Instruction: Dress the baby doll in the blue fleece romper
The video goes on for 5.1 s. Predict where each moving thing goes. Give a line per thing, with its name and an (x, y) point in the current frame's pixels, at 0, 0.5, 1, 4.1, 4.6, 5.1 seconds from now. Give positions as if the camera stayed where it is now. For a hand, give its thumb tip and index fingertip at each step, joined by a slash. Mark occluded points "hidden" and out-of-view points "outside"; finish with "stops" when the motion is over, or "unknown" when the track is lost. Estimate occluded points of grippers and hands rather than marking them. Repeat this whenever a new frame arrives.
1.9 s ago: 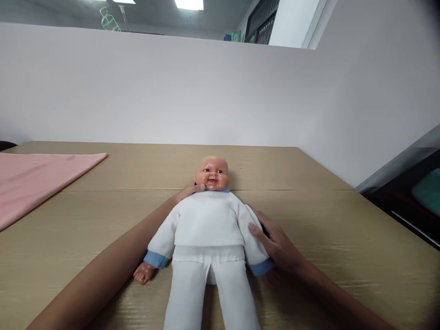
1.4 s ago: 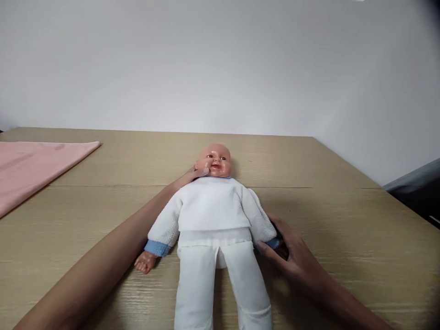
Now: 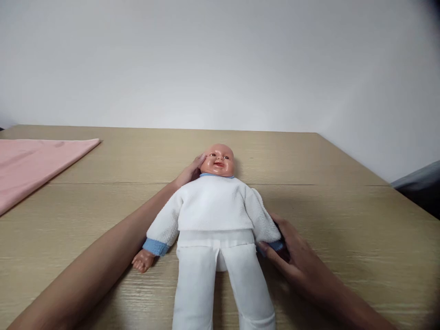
baby doll in white clothes: (216, 218) (216, 219) (216, 217) (215, 244) stops
left hand: (207, 153)/(221, 157) (207, 155)/(220, 160) (203, 159)/(206, 161) unknown

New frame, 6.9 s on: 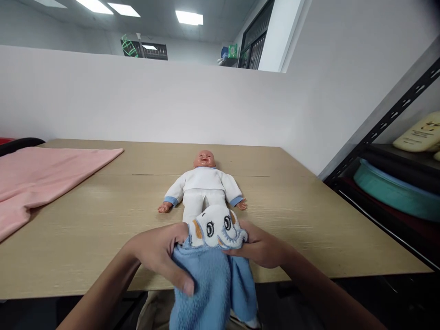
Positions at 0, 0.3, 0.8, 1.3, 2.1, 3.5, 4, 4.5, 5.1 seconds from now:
blue fleece romper: (212, 270) (215, 274) (207, 268) (210, 277) (201, 266) (208, 240) (207, 233) (206, 240) (214, 242)
right hand: (218, 256)/(211, 249) outside/(197, 271) (212, 259)/(198, 241) (211, 267)/(203, 255) (208, 270)/(190, 245) unknown

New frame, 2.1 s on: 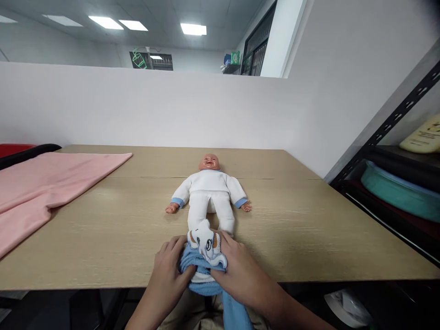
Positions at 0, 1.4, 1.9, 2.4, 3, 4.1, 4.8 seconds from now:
blue fleece romper: (208, 264) (214, 240) (213, 232) (212, 239) (219, 240) (227, 236) (232, 232)
left hand: (191, 264)/(194, 241) (193, 240)/(195, 234) unknown

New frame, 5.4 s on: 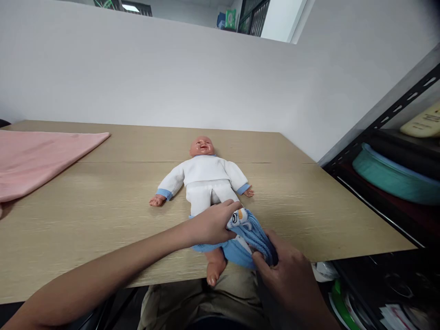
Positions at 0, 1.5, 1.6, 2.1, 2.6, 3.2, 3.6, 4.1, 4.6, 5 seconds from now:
baby doll in white clothes: (207, 177) (207, 177) (207, 177) (207, 177) (207, 177) (211, 172) (213, 172) (209, 172) (210, 166) (211, 170)
blue fleece romper: (242, 240) (233, 230) (232, 228) (224, 215) (216, 198) (218, 199) (220, 199) (217, 197) (214, 190) (215, 194)
left hand: (233, 235)/(242, 217) (236, 237)/(240, 232) (237, 239)/(243, 223) (205, 211)/(200, 208) (196, 174)/(193, 179) (191, 180)/(193, 180) (194, 179)/(193, 183) (195, 181)/(195, 181) (186, 174)/(192, 173) (191, 176)/(194, 174)
right hand: (258, 249)/(255, 240) (252, 240)/(248, 229) (253, 240)/(247, 223) (237, 186)/(237, 192) (224, 165)/(223, 170) (237, 174)/(231, 178) (233, 178)/(234, 182) (228, 172)/(232, 182) (235, 169)/(226, 172) (231, 172)/(227, 174)

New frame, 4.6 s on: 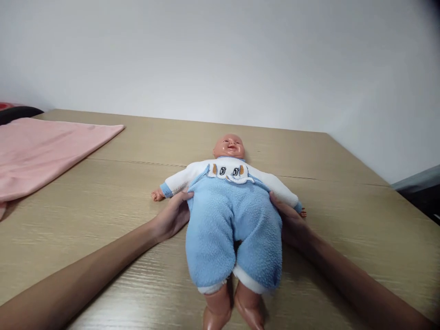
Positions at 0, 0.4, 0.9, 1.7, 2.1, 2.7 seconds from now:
blue fleece romper: (234, 220) (234, 228) (236, 228) (231, 217) (228, 219) (221, 214)
left hand: (196, 193)/(204, 191) (203, 198)/(207, 193) (198, 190)/(193, 194) (198, 173)/(196, 177) (198, 174)/(197, 175) (195, 182)/(197, 182)
right hand: (268, 193)/(251, 191) (260, 196)/(253, 195) (261, 189)/(258, 190) (255, 183)/(258, 179) (202, 159)/(198, 156) (189, 161)/(175, 156)

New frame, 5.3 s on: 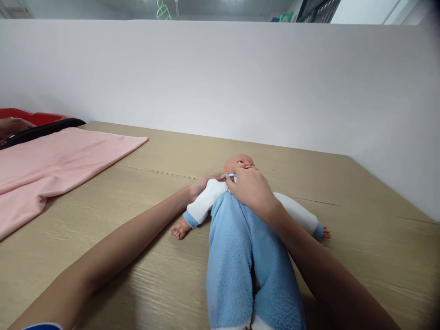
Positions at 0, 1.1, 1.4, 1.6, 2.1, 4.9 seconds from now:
baby doll in white clothes: (239, 204) (243, 203) (246, 203) (248, 202) (249, 202) (249, 209)
right hand: (229, 177)/(233, 179) (232, 181)/(235, 184) (234, 180)/(237, 183) (235, 178)/(239, 181) (265, 197)/(264, 196) (275, 191)/(272, 187)

